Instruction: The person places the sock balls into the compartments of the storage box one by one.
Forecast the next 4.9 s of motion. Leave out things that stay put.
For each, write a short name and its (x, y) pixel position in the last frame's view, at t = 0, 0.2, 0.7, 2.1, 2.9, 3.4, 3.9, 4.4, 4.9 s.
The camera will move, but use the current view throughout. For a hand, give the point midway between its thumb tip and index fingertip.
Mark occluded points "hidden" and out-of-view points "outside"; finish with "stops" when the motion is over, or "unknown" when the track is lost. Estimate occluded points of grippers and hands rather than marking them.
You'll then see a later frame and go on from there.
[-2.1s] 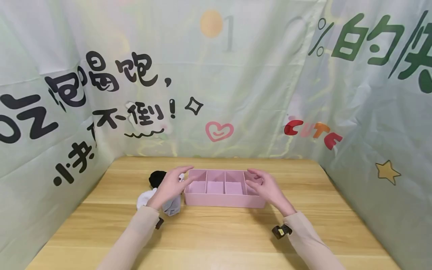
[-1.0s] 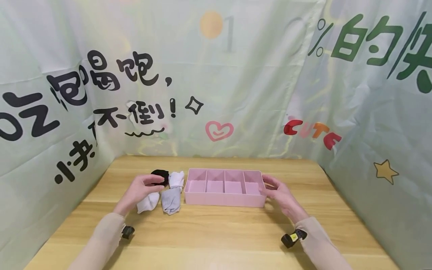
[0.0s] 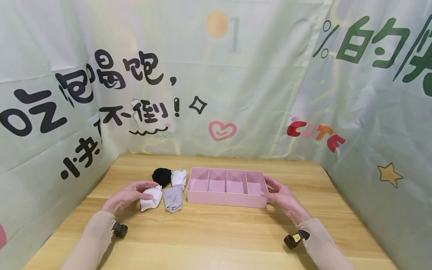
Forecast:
white sock ball: (151, 197) (151, 197) (151, 199) (150, 191) (163, 178) (178, 174) (187, 174) (197, 177) (199, 182)
left hand: (158, 192) (158, 192) (159, 193) (156, 184) (168, 171) (180, 171) (191, 171) (201, 172) (199, 171)

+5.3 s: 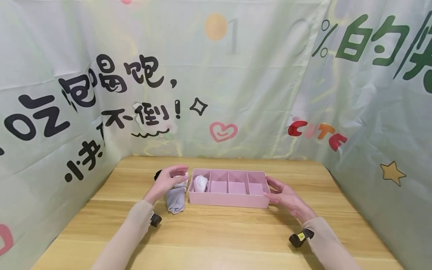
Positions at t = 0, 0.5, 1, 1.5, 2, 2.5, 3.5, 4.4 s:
gray sock ball: (175, 200) (175, 200) (175, 200) (175, 202) (175, 204) (173, 194) (189, 180) (204, 179)
left hand: (191, 173) (180, 183) (178, 193) (179, 197) (180, 198) (178, 189) (190, 172) (206, 172)

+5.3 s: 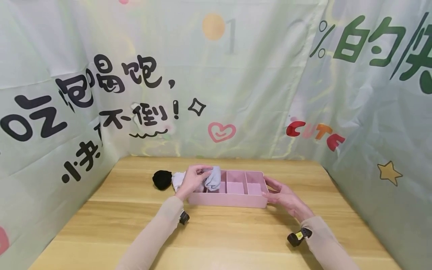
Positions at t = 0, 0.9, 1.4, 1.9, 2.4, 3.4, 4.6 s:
left hand: (216, 171) (219, 173) (214, 170) (203, 171) (189, 169) (165, 167) (168, 172)

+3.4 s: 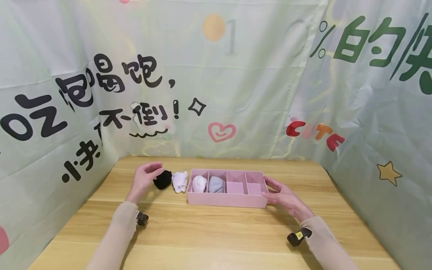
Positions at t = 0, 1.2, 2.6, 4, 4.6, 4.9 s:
black sock ball: (163, 179) (163, 179) (161, 182) (177, 173) (188, 170) (192, 171)
left hand: (165, 167) (168, 172) (168, 177) (182, 167) (191, 165) (197, 165)

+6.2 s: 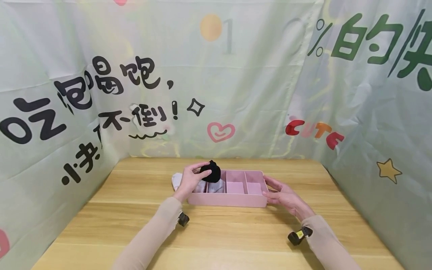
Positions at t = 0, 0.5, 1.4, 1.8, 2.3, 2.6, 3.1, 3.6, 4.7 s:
black sock ball: (211, 172) (220, 173) (234, 178) (234, 179) (235, 186) stops
left hand: (214, 167) (224, 168) (238, 173) (238, 173) (236, 172) (233, 170) (224, 169) (212, 169) (190, 168)

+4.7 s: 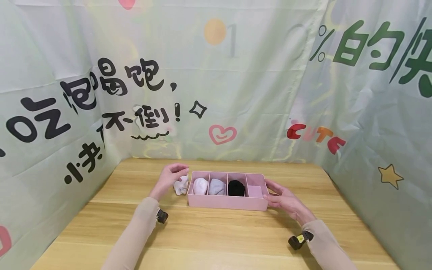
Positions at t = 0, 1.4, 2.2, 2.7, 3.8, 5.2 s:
white sock ball: (181, 185) (181, 185) (182, 184) (181, 182) (189, 173) (216, 175)
left hand: (191, 169) (186, 176) (189, 180) (188, 177) (195, 166) (223, 171)

